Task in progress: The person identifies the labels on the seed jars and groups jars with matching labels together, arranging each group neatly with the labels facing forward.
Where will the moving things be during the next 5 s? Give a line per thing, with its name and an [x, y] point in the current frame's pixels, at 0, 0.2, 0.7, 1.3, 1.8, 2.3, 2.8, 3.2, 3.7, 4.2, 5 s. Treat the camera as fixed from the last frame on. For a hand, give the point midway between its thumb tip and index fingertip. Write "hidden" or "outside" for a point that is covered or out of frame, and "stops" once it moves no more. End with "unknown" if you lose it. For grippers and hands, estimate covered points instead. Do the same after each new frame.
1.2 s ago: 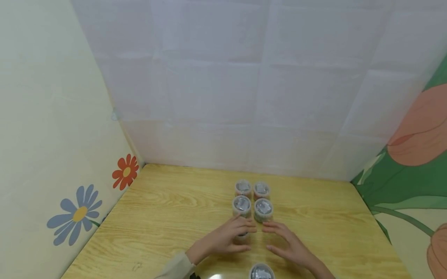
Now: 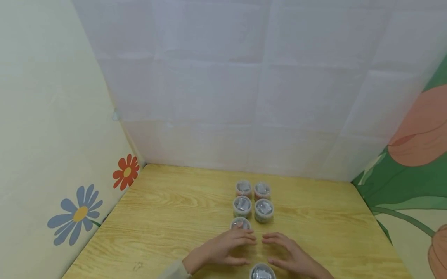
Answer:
clear seed jar with red label: [262, 273] [262, 273] [262, 273] [262, 273] [262, 274] [262, 273] [261, 270] [258, 265] [255, 259] [253, 253] [254, 242]
left hand: [244, 254] [245, 256] [248, 264] [247, 270] [247, 273] [247, 274] [249, 269] [248, 264] [247, 257] [246, 250] [244, 238]
right hand: [259, 250] [258, 253] [258, 257] [258, 267] [258, 275] [256, 272] [253, 267] [252, 260] [250, 257] [250, 250] [250, 236]

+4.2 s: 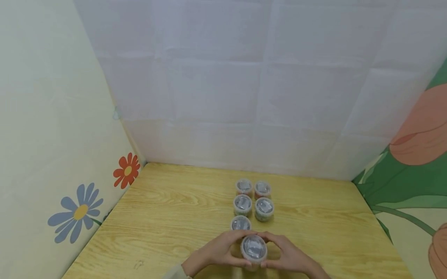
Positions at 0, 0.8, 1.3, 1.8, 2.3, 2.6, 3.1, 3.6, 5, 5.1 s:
clear seed jar with red label: [254, 251] [254, 240] [253, 234] [255, 228] [254, 225] [254, 224] [254, 223] [254, 222] stops
left hand: [247, 248] [244, 236] [243, 230] [243, 227] [241, 224] [241, 222] [241, 221] [240, 219] [238, 216] [238, 216]
right hand: [250, 249] [250, 235] [249, 229] [253, 223] [253, 221] [254, 222] [254, 220] [253, 221] [256, 218] [256, 218]

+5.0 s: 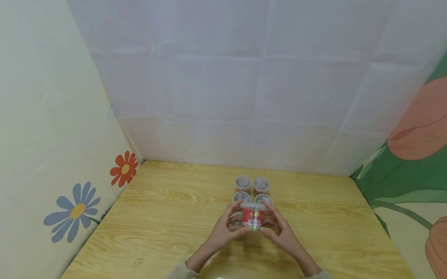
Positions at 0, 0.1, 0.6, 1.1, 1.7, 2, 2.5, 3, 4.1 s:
clear seed jar with red label: [252, 217] [252, 217] [252, 217] [252, 218] [258, 221] [260, 221] [262, 224] [262, 227] [263, 228]
left hand: [238, 214] [237, 214] [237, 213] [237, 208] [245, 216] [248, 216] [251, 221] [252, 227] [253, 227]
right hand: [255, 215] [255, 215] [254, 215] [254, 214] [258, 216] [259, 216] [259, 219] [258, 225] [258, 226]

